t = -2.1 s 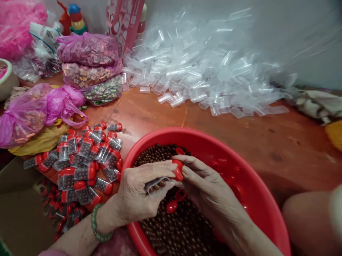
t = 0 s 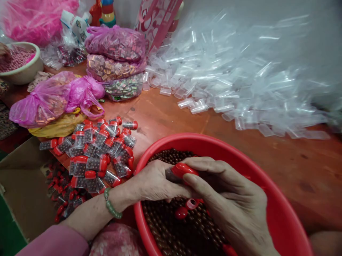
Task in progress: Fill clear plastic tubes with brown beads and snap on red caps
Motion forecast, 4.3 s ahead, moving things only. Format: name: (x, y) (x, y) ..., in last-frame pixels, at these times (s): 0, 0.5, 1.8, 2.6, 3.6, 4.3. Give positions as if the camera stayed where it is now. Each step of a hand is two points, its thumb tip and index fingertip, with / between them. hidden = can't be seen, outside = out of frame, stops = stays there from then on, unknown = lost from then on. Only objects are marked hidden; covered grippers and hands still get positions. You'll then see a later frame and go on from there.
red plastic cap: (183, 171) (180, 167) (176, 164) (176, 159) hidden hidden
left hand: (211, 200)/(186, 194) (197, 200)/(178, 193) (202, 190)/(186, 187) (172, 142)/(186, 173) unknown
right hand: (185, 172)/(186, 169) (182, 170)/(185, 167) (163, 206)/(174, 160) (167, 176)/(174, 152) (182, 175)/(174, 170) (195, 175)/(193, 184)

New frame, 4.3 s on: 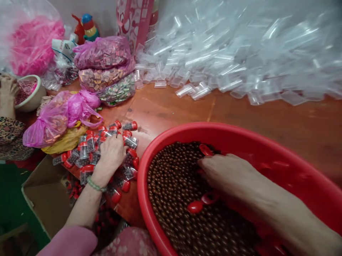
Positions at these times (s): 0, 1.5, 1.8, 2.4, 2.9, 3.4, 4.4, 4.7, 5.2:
left hand: (124, 145)/(120, 141) (201, 76)/(184, 61) (203, 88)/(196, 79) (209, 101)/(209, 94) (203, 108)/(205, 97) (211, 113)/(206, 112) (239, 121)/(241, 119) (179, 107)/(183, 103) (176, 108)/(182, 104)
right hand: (208, 168)/(207, 178) (194, 173)/(193, 176) (209, 189)/(202, 187) (201, 162)/(198, 158) (243, 200)/(230, 189) (258, 156)/(244, 158) (224, 152)/(210, 151) (207, 148)/(197, 151) (173, 169)/(170, 174)

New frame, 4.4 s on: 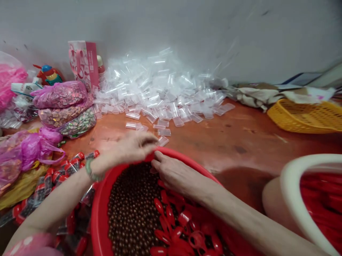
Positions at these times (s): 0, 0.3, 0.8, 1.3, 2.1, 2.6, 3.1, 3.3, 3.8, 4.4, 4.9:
clear tube of brown beads: hidden hidden hidden (125, 207) (129, 208) (124, 201) (128, 208) (127, 205) (120, 202) (118, 196) (120, 207)
red plastic cap: hidden hidden hidden hidden hidden hidden hidden (154, 192) (145, 193) (136, 200) (124, 181)
left hand: (155, 150)/(158, 147) (132, 134)/(135, 131) (130, 135)/(134, 131) (127, 134)/(127, 139) (134, 215)/(144, 202) (131, 213)/(138, 201) (135, 217)/(142, 206) (134, 215)/(141, 202) (131, 211)/(134, 197) (130, 208)/(132, 193) (125, 231)/(138, 199)
right hand: (161, 171)/(153, 171) (152, 169)/(148, 172) (133, 194)/(132, 199) (125, 212)/(122, 210) (135, 217)/(119, 208) (161, 206)/(157, 204) (158, 200)/(152, 201) (150, 196)/(147, 192) (151, 183)/(154, 179) (142, 203)/(131, 197) (124, 186)/(127, 177)

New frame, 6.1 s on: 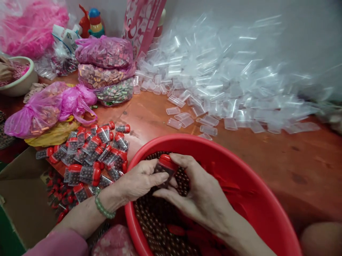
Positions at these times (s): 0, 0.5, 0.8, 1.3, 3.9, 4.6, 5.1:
clear tube of brown beads: (164, 174) (163, 173) (163, 171) (156, 178) hidden hidden hidden
red plastic cap: (168, 161) (165, 160) (165, 159) (159, 165) hidden hidden hidden
bunch of empty clear tubes: hidden hidden hidden hidden hidden (200, 110) (236, 101)
left hand: (181, 176)/(180, 178) (178, 175)/(177, 182) (174, 170)/(179, 175) (155, 157)/(163, 167) (175, 131)/(165, 100) (190, 127)/(196, 102) (236, 107)/(240, 85)
right hand: (157, 183)/(165, 158) (159, 177)/(164, 155) (153, 178)/(162, 149) (151, 180)/(153, 156) (252, 107)/(271, 92) (192, 119)/(201, 97) (236, 99)/(240, 80)

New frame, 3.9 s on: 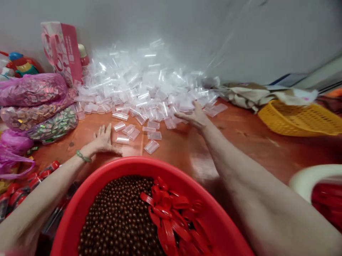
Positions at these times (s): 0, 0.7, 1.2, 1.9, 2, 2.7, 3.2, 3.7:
bunch of empty clear tubes: hidden (140, 124) (148, 117) (133, 200) (138, 198) (144, 188) (141, 196) (131, 194)
left hand: (124, 152)/(109, 123) (137, 143)/(133, 118) (141, 128)/(143, 105) (120, 233)/(130, 188) (126, 233)/(135, 190) (126, 193)/(144, 176) (136, 225)/(133, 201) (134, 241)/(133, 233)
right hand: (172, 113)/(180, 97) (134, 136)/(135, 114) (142, 119)/(142, 100) (127, 201)/(131, 175) (133, 202)/(139, 176) (129, 188)/(133, 178) (136, 182)/(150, 185) (133, 223)/(132, 206)

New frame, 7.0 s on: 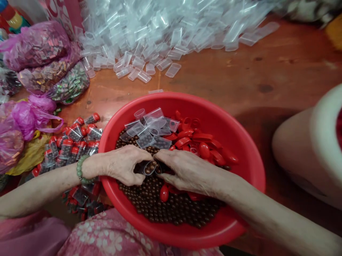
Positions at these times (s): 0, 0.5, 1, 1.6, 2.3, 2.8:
clear tube of brown beads: (149, 168) (130, 155) (132, 160) (144, 168) (146, 162) (144, 158)
red plastic cap: hidden hidden hidden (174, 168) (185, 158) (187, 162)
left hand: (142, 175)/(146, 174) (144, 165)/(150, 157) (138, 170)/(142, 164) (152, 176)/(155, 168) (161, 171)/(161, 159) (161, 166)/(159, 156)
right hand: (160, 172)/(158, 170) (144, 163)/(138, 160) (157, 173)/(147, 168) (174, 171)/(169, 165) (195, 158)/(195, 151) (193, 169)/(195, 159)

